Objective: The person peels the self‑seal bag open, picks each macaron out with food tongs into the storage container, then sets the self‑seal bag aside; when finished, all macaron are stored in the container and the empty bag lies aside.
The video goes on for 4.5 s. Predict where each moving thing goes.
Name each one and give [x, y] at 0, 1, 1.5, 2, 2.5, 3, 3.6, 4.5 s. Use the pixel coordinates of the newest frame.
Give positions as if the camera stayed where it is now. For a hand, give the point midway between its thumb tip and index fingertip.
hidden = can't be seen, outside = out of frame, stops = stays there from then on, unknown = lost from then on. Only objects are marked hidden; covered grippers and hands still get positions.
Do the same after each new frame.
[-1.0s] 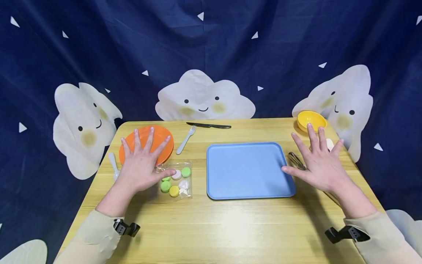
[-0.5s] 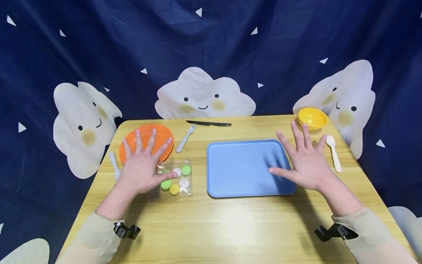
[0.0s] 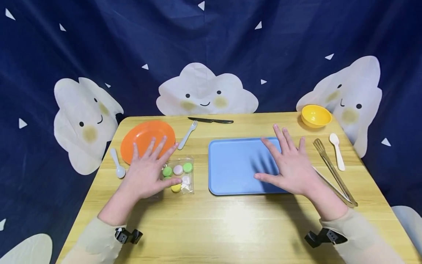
left hand: [177, 162] [168, 177] [168, 184] stops
right hand: [258, 157] [219, 165] [199, 175] [185, 186] [183, 191] [186, 187] [184, 183] [185, 174]

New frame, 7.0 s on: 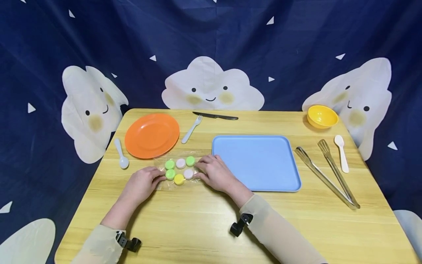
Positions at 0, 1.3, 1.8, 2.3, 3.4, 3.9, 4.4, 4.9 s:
metal food tongs: [332, 175] [332, 175] [332, 175] [332, 175] [330, 174] [325, 171] [293, 162] [257, 162]
right hand: [192, 172] [200, 166] [236, 157] [291, 157] [331, 171] [327, 172] [294, 166] [258, 166]

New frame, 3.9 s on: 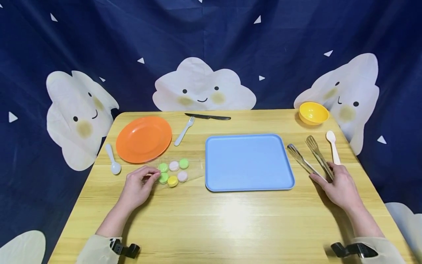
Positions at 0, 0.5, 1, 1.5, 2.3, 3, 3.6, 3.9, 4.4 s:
metal food tongs: [318, 168] [286, 161] [250, 162] [228, 165] [216, 166] [209, 164] [220, 163] [240, 158] [253, 154]
green macaron: [184, 164] [184, 164] [184, 164] [184, 164] [184, 164] [182, 162] [192, 160] [212, 153] [228, 146]
right hand: [320, 169] [287, 164] [250, 166] [228, 168] [214, 168] [207, 166] [220, 165] [240, 160] [253, 156]

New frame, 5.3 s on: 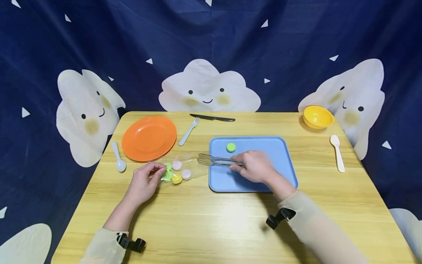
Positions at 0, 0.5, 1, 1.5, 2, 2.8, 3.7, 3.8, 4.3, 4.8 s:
metal food tongs: [229, 162] [216, 166] [213, 171] [218, 170] [242, 162] [274, 153] [241, 160] [236, 162] [217, 167] [206, 166]
pale pink macaron: [186, 175] [186, 175] [186, 175] [190, 171] [213, 158] [248, 145] stops
right hand: [229, 164] [215, 168] [214, 173] [219, 172] [243, 164] [276, 158] [243, 163] [237, 165] [215, 169] [205, 168]

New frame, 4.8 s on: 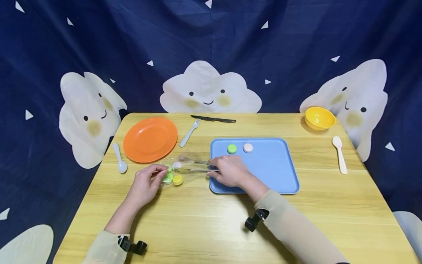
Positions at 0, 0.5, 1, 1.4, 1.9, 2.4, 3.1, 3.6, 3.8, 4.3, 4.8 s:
metal food tongs: [206, 167] [206, 169] [204, 168] [213, 167] [235, 162] [265, 155] [290, 156] [285, 155] [262, 159] [230, 165] [212, 167]
pale pink macaron: [177, 166] [177, 167] [177, 167] [185, 166] [206, 156] [237, 146] [265, 147] stops
right hand: [206, 170] [207, 171] [205, 173] [211, 170] [235, 165] [266, 161] [292, 160] [285, 158] [264, 163] [229, 168] [210, 169]

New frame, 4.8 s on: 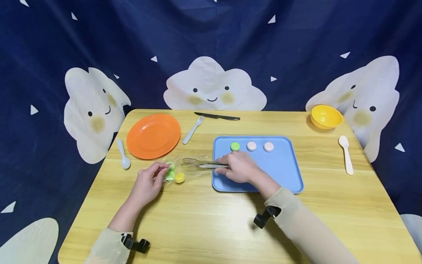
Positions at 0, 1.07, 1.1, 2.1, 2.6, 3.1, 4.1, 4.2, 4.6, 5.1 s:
metal food tongs: [215, 165] [208, 174] [209, 174] [255, 165] [265, 166] [240, 165] [203, 165] [202, 165] [199, 166] [205, 172]
yellow macaron: [179, 177] [181, 176] [182, 176] [227, 161] [237, 161] [237, 161] [237, 161] [237, 161] [237, 161] hidden
right hand: [213, 168] [210, 177] [210, 177] [257, 168] [267, 168] [241, 168] [202, 169] [202, 170] [198, 168] [205, 173]

